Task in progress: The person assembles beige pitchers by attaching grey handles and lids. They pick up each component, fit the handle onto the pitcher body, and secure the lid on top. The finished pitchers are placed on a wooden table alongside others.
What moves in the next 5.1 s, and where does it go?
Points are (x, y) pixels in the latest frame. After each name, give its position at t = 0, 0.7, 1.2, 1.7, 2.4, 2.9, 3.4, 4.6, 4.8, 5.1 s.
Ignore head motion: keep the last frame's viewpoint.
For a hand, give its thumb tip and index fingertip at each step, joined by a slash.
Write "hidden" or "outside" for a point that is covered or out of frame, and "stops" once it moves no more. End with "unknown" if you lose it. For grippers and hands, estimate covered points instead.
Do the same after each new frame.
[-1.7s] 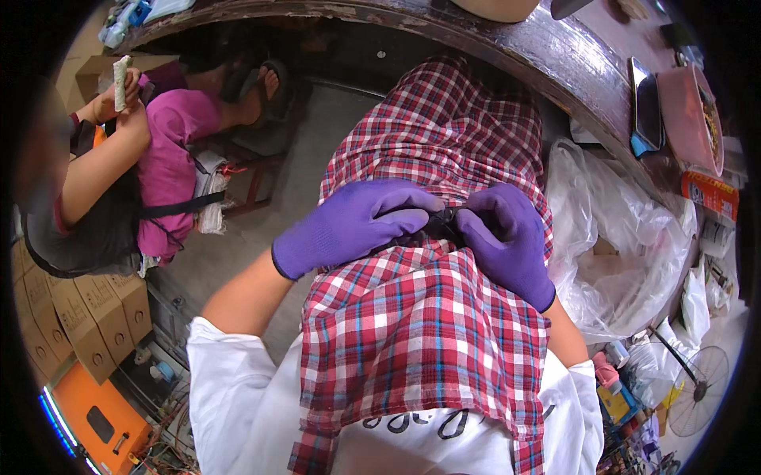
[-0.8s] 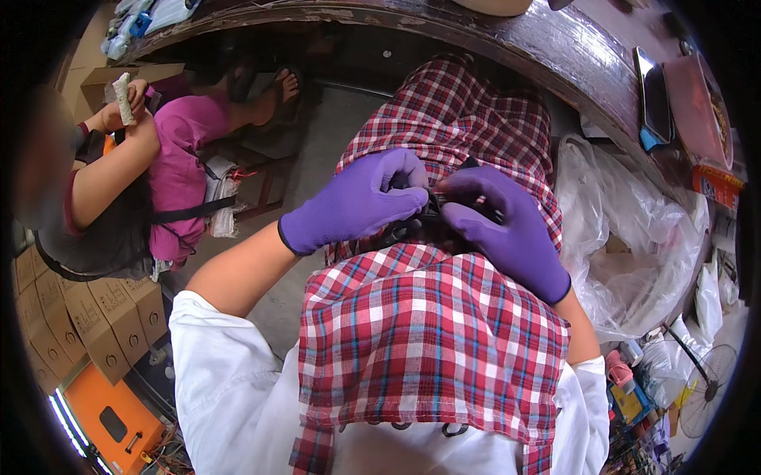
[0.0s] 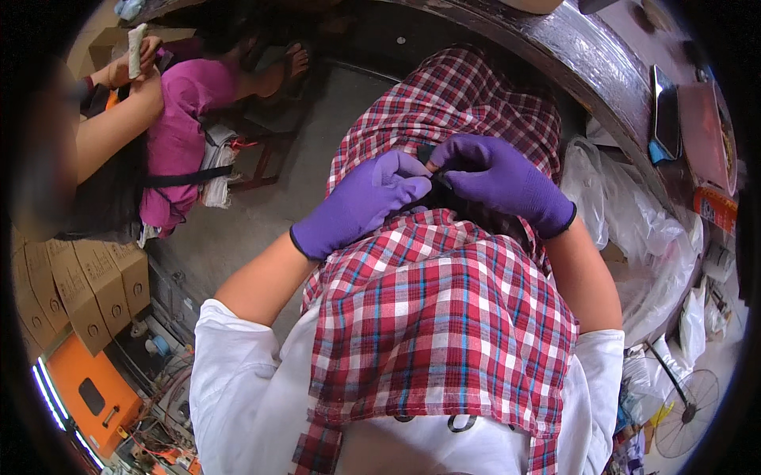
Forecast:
left hand: (425, 182)/(427, 176) (437, 248)/(430, 205) (444, 240)/(443, 204) (569, 309)/(582, 270) (521, 225)/(521, 186) (547, 230)/(535, 211) (524, 221)/(523, 212) (441, 202)/(457, 198) (431, 141)/(449, 141) (476, 62)/(497, 48)
right hand: (449, 175)/(434, 164) (473, 221)/(479, 208) (479, 225)/(472, 202) (579, 301)/(600, 275) (545, 211)/(556, 187) (549, 209)/(556, 187) (543, 258)/(552, 242) (548, 276)/(551, 258) (597, 263)/(598, 251) (572, 253)/(583, 252)

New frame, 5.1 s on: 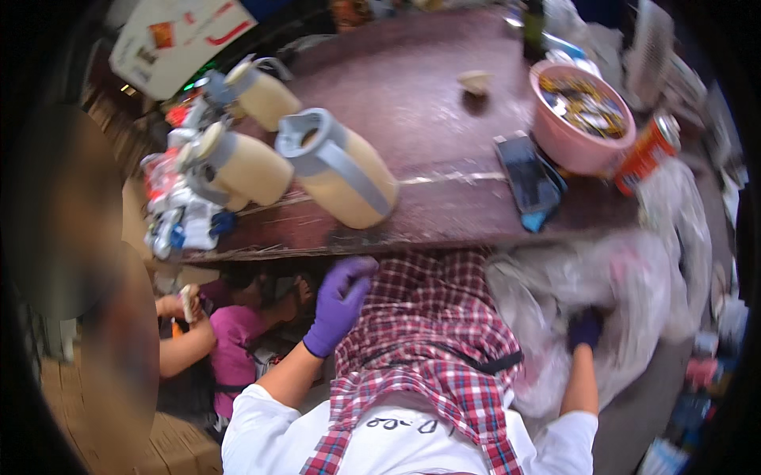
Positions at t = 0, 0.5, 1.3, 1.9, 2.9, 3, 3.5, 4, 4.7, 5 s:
beige pitcher with grey handle: (340, 172) (335, 166) (385, 331) (392, 337) (409, 336) (401, 333) (394, 335) (371, 253) (378, 173) (378, 173)
cream pitcher lid with grey lever: hidden hidden (443, 287) (473, 304) (493, 316) (487, 311) (465, 324) (376, 173) (339, 121) (339, 121)
left hand: (364, 283)/(369, 267) (386, 199)/(346, 184) (344, 315)/(352, 294) (378, 309)/(384, 298) (407, 330)/(402, 302) (392, 314)/(387, 297) (392, 326)/(385, 298) (298, 297)/(287, 266) (365, 262)/(351, 243) (404, 291)/(409, 272)
right hand: (575, 318)/(586, 308) (577, 320)/(589, 315) (441, 350)/(425, 273) (469, 350)/(440, 294) (495, 304)/(480, 267) (494, 319)/(477, 263) (460, 309)/(435, 288) (587, 171)/(577, 145) (609, 80)/(611, 76) (605, 88)/(599, 81)

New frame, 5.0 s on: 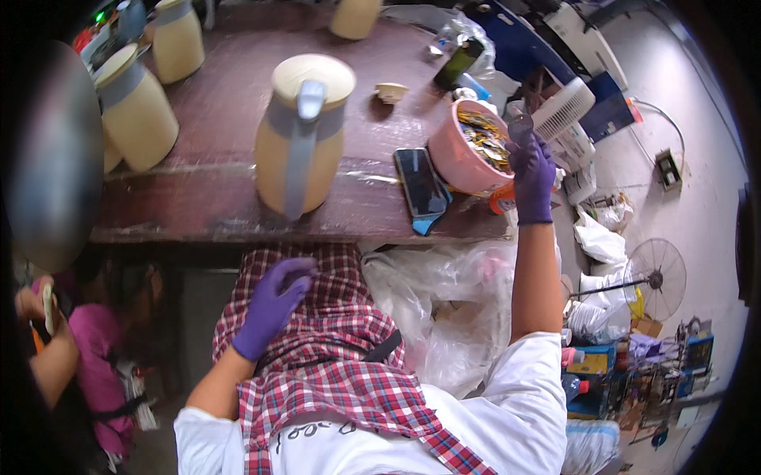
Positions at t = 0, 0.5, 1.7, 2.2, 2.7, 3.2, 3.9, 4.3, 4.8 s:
beige pitcher with grey handle: (301, 145) (301, 145) (301, 145) (301, 166) (272, 126) (205, 72) stops
beige pitcher with grey handle: (356, 17) (356, 17) (356, 17) (356, 17) (356, 17) (356, 17) (361, 36) (258, 131) (284, 169)
cream pitcher lid with grey lever: (313, 80) (313, 80) (313, 80) (305, 97) (281, 59) outside outside outside hidden
round tag with gold string: (520, 126) (356, 239) (296, 135) (272, 66) hidden hidden hidden hidden hidden
left hand: (306, 281)/(308, 262) (312, 233)/(343, 234) (273, 137)/(307, 119) (268, 68)/(281, 45) (182, 199)/(173, 181) (215, 185)/(216, 174) (202, 182)/(202, 174) (199, 166)/(203, 156) (269, 199)/(265, 167)
right hand: (525, 138)/(520, 131) (375, 226)/(368, 218) (350, 88)/(330, 67) (325, 110)/(311, 73) (308, 181)/(321, 147) (369, 92)/(375, 69) (407, 5)/outside (375, 59)/(368, 38) (449, 265)/(439, 246)

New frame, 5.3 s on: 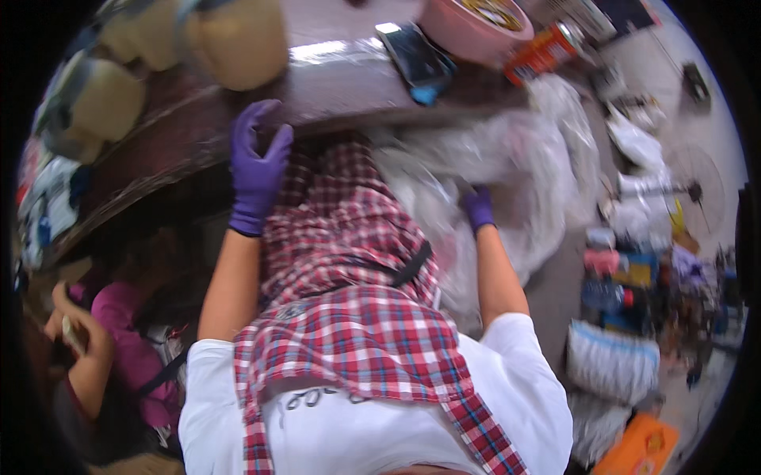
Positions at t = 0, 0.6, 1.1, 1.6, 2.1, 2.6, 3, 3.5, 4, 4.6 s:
beige pitcher with grey handle: (235, 38) (239, 40) (319, 239) (311, 253) (326, 224) (302, 215) (277, 208) (286, 213) (246, 293) (273, 263)
cream pitcher lid with grey lever: hidden hidden (447, 172) (389, 256) (428, 187) (431, 195) (419, 217) (416, 190) (395, 208) (350, 249)
left hand: (284, 125)/(265, 101) (236, 67)/(215, 62) (305, 194)/(295, 170) (299, 186)/(302, 170) (338, 191)/(327, 162) (331, 213)/(317, 175) (337, 240)/(320, 210) (353, 241)/(336, 212) (259, 178)/(284, 163) (261, 182)/(261, 164)
right hand: (469, 196)/(473, 187) (483, 213)/(488, 207) (467, 187)/(486, 123) (420, 250)/(408, 173) (450, 190)/(436, 143) (446, 164)/(428, 124) (421, 174)/(417, 133) (421, 147)/(408, 118) (354, 305)/(291, 297) (390, 192)/(329, 162)

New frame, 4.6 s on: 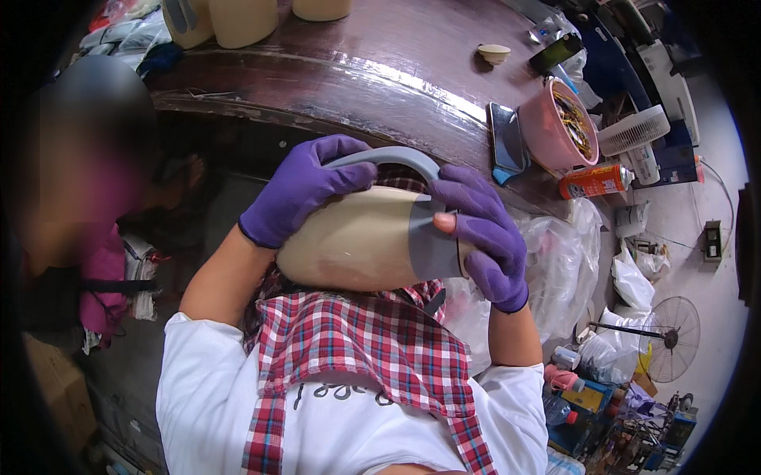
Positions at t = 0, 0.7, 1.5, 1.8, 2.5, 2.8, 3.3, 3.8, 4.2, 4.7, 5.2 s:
beige pitcher with grey handle: (369, 237) (383, 226) (411, 67) (424, 63) (417, 63) stops
cream pitcher lid with grey lever: (465, 252) (477, 203) (455, 2) (470, 0) (459, 0) stops
left hand: (371, 168)/(369, 154) (387, 245)/(391, 213) (424, 132)/(417, 102) (431, 148)/(424, 112) (461, 250)/(476, 242) (466, 251)/(479, 245) (466, 252)/(480, 247) (451, 267)/(465, 259) (442, 280)/(455, 273) (438, 286)/(449, 279) (436, 284)/(445, 278)
right hand: (484, 228)/(456, 186) (485, 191)/(455, 174) (572, 108)/(578, 104) (587, 109)/(595, 112) (597, 126)/(604, 121) (606, 137)/(606, 125) (606, 135)/(607, 127) (590, 158)/(592, 144) (580, 163)/(578, 147) (586, 168)/(589, 154) (578, 167)/(583, 153)

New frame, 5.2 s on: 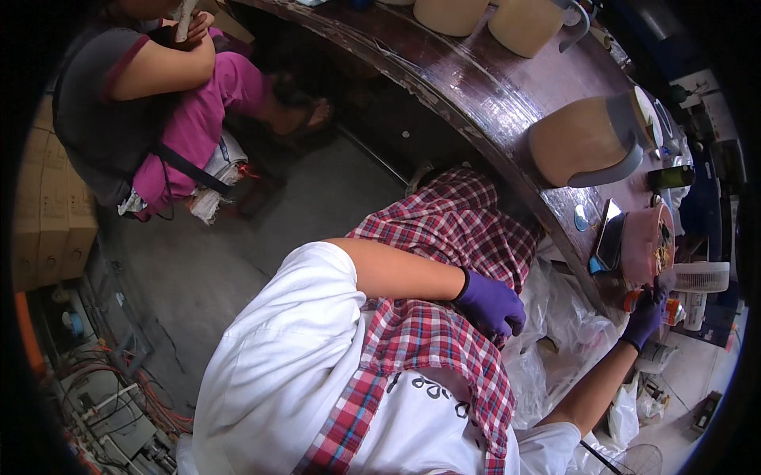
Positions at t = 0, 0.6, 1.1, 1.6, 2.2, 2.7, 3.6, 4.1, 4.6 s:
beige pitcher with grey handle: (583, 141) (583, 141) (583, 141) (583, 141) (583, 141) (583, 141) (586, 130) (483, 29) (504, 46)
cream pitcher lid with grey lever: (647, 118) (647, 118) (647, 118) (647, 118) (647, 118) (647, 118) (639, 100) hidden hidden
round tag with gold string: (666, 280) (676, 285) (664, 288) (561, 238) (583, 123) (622, 141) (585, 124) hidden hidden
left hand: (506, 336)/(513, 334) (508, 332)/(513, 330) (532, 311)/(544, 305) (544, 227)/(548, 228) (573, 114)/(593, 113) (619, 142)/(638, 132) (560, 78)/(558, 57) (492, 55)/(459, 16) (476, 84)/(464, 47)
right hand: (649, 289)/(658, 279) (654, 290)/(659, 281) (659, 300)/(662, 285) (571, 248)/(568, 233) (623, 207)/(624, 200) (640, 168)/(649, 152) (620, 166)/(636, 139) (575, 190)/(577, 171) (565, 188)/(565, 175)

